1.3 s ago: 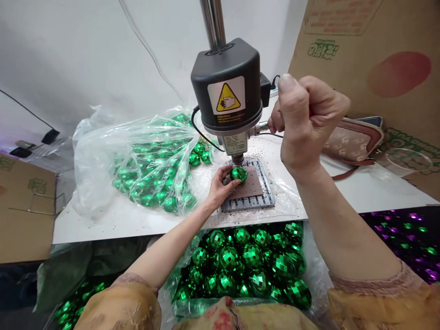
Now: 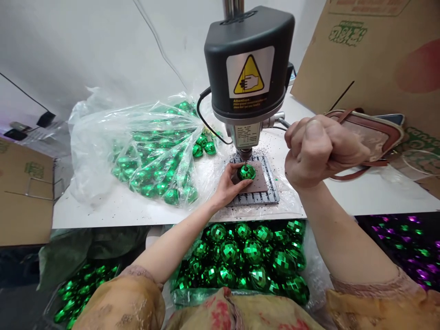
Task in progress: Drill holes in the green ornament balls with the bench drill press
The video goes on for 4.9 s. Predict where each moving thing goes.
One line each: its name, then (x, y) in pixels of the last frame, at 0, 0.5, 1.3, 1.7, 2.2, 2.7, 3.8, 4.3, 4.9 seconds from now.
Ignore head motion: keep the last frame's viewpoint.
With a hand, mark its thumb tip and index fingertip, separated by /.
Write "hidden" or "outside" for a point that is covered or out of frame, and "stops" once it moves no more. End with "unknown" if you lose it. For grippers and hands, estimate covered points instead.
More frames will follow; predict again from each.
drill press lever with red knob: (285, 125) (287, 122) (286, 120) (286, 115) (291, 114) (294, 114) (287, 121) (287, 125) (288, 117)
green faceted ornament ball: (247, 172) (247, 173) (223, 240) hidden hidden hidden hidden hidden hidden
green faceted ornament ball: (210, 148) (210, 148) (210, 148) (211, 146) (233, 172) (247, 172) (249, 172) (248, 171) (246, 175)
left hand: (252, 180)/(244, 166) (254, 178)/(244, 166) (231, 235)/(224, 229) (223, 148)/(217, 141) (234, 172)/(230, 163) (249, 179)/(243, 163) (254, 180)/(245, 165) (254, 180)/(244, 165) (253, 179)/(240, 167)
right hand: (312, 126)/(319, 158) (317, 91)/(321, 140) (326, 46)/(330, 105) (319, 42)/(317, 115) (336, 38)/(323, 112) (330, 35)/(329, 110) (317, 106)/(314, 147) (305, 133)/(319, 161) (321, 55)/(327, 110)

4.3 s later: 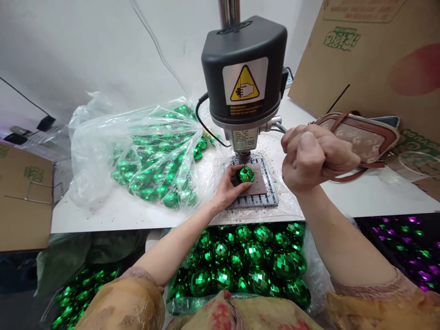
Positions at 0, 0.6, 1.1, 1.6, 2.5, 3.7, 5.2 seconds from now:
drill press lever with red knob: (283, 129) (284, 122) (284, 122) (281, 119) (289, 119) (290, 120) hidden
green faceted ornament ball: (247, 174) (244, 177) (236, 265) hidden hidden hidden hidden
green faceted ornament ball: (198, 154) (198, 154) (198, 154) (198, 147) (233, 174) (246, 175) (247, 175)
left hand: (253, 182)/(243, 168) (252, 181)/(239, 169) (244, 265)/(246, 244) (206, 155)/(206, 148) (236, 175)/(233, 165) (251, 182)/(243, 168) (252, 181)/(242, 168)
right hand: (301, 138)/(316, 164) (314, 64)/(322, 116) (318, 34)/(323, 97) (316, 48)/(321, 104) (316, 49)/(320, 112) (327, 48)/(319, 114) unknown

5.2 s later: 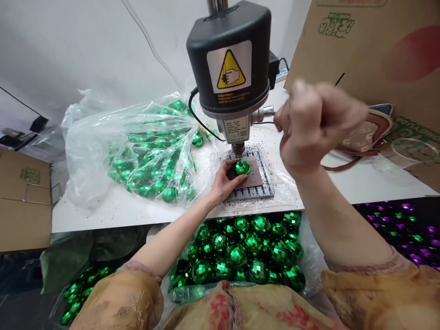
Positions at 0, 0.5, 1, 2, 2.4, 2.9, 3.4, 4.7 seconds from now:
drill press lever with red knob: hidden (277, 105) (279, 110) (268, 114) (256, 114) (257, 117) (269, 116) (275, 119)
green faceted ornament ball: (242, 168) (232, 237) hidden hidden hidden hidden hidden hidden
green faceted ornament ball: (197, 139) (197, 139) (197, 139) (232, 163) (232, 160) (234, 160) (233, 161) (239, 166)
left hand: (248, 174)/(238, 161) (239, 247)/(240, 231) (200, 149)/(206, 143) (233, 170)/(231, 155) (229, 165)/(225, 153) (230, 164)/(226, 153) (233, 164)/(230, 155) (246, 175)/(240, 160)

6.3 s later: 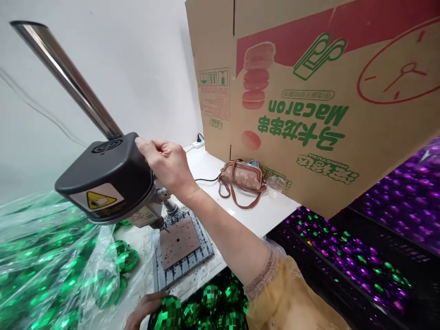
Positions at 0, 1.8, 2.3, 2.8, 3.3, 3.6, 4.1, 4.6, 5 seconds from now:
drill press lever with red knob: (164, 183) (171, 174) stops
green faceted ornament ball: hidden hidden hidden (147, 264) outside outside hidden hidden hidden
clear plastic liner bag with green balls: (210, 307) (210, 307) (210, 307) (210, 307) (210, 307) (210, 307) (210, 307) outside outside
right hand: (128, 139)/(156, 164) (240, 184)/(247, 178) (240, 183)/(247, 177) unknown

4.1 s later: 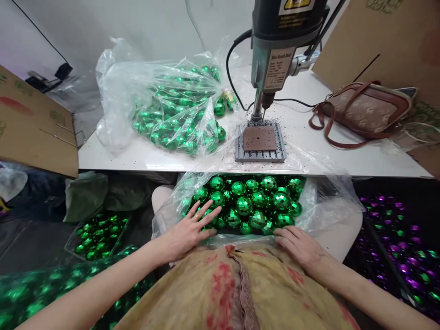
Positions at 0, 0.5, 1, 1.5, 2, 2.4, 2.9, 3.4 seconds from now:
clear plastic bag of green balls: (164, 105) (164, 105) (164, 105) (164, 105) (164, 105) (164, 105) (163, 106) (156, 32)
clear plastic liner bag with green balls: (244, 206) (245, 219) (238, 215) (237, 216) (236, 209) stops
left hand: (208, 244)/(214, 234) (224, 313)/(217, 314) (191, 312)/(187, 326) (203, 329)/outside (210, 140)/(211, 135) (135, 106)/(99, 108) (91, 34)/(107, 55) outside
right hand: (286, 243)/(276, 244) (310, 268)/(308, 271) (234, 239)/(213, 215) (223, 253)/(209, 233) (233, 200)/(227, 197) (238, 197)/(232, 198) unknown

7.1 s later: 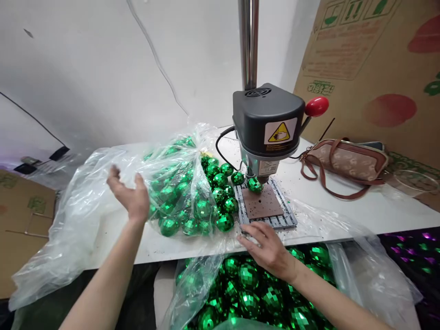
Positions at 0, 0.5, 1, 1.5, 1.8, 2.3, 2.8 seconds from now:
green faceted ornament ball: (255, 184) (255, 184) (255, 184) (253, 200) (258, 204) (264, 198) (269, 195)
left hand: (142, 171)/(124, 159) (241, 222)/(241, 207) (238, 210)/(242, 207) (242, 192)/(236, 184) (243, 186)/(238, 184) (257, 194)/(248, 184) (263, 201)/(258, 185)
right hand: (250, 240)/(238, 238) (296, 182)/(295, 179) (336, 181)/(335, 174) (358, 157)/(363, 151) (352, 90)/(363, 77) (317, 79)/(320, 79) (296, 100)/(301, 101)

